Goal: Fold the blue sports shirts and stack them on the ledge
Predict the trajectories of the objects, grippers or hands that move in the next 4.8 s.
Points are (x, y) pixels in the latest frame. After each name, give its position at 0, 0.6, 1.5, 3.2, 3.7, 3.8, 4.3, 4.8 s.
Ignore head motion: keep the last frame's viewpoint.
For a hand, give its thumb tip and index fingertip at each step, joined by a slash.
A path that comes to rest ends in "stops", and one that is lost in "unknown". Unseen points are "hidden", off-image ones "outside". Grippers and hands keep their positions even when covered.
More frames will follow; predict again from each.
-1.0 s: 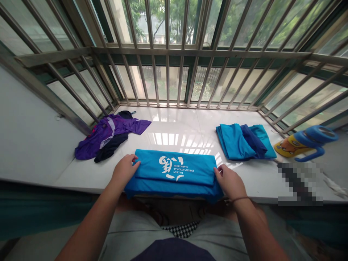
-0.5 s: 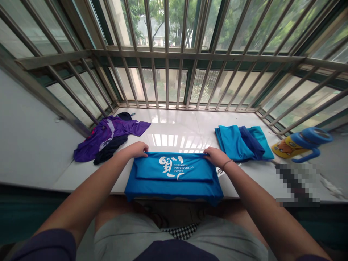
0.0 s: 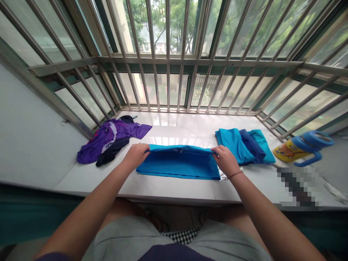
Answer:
blue marathon sports shirt: (178, 159) (179, 165) (179, 166) (156, 161) (152, 163) (152, 163) (158, 165) (157, 164)
left hand: (148, 152)/(149, 152) (145, 177)/(145, 177) (148, 159)/(142, 152) unknown
right hand: (214, 153)/(211, 152) (212, 180)/(215, 182) (209, 165)/(219, 168) (138, 163)/(136, 163) (134, 198)/(138, 197) (150, 187)/(149, 187) (174, 175)/(174, 176) (166, 163)/(167, 165)

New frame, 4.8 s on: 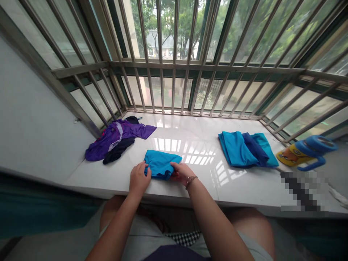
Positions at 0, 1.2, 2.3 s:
blue marathon sports shirt: (162, 164) (239, 126) (240, 149)
right hand: (170, 163)/(171, 165) (254, 129)/(248, 122) (217, 184)/(219, 180)

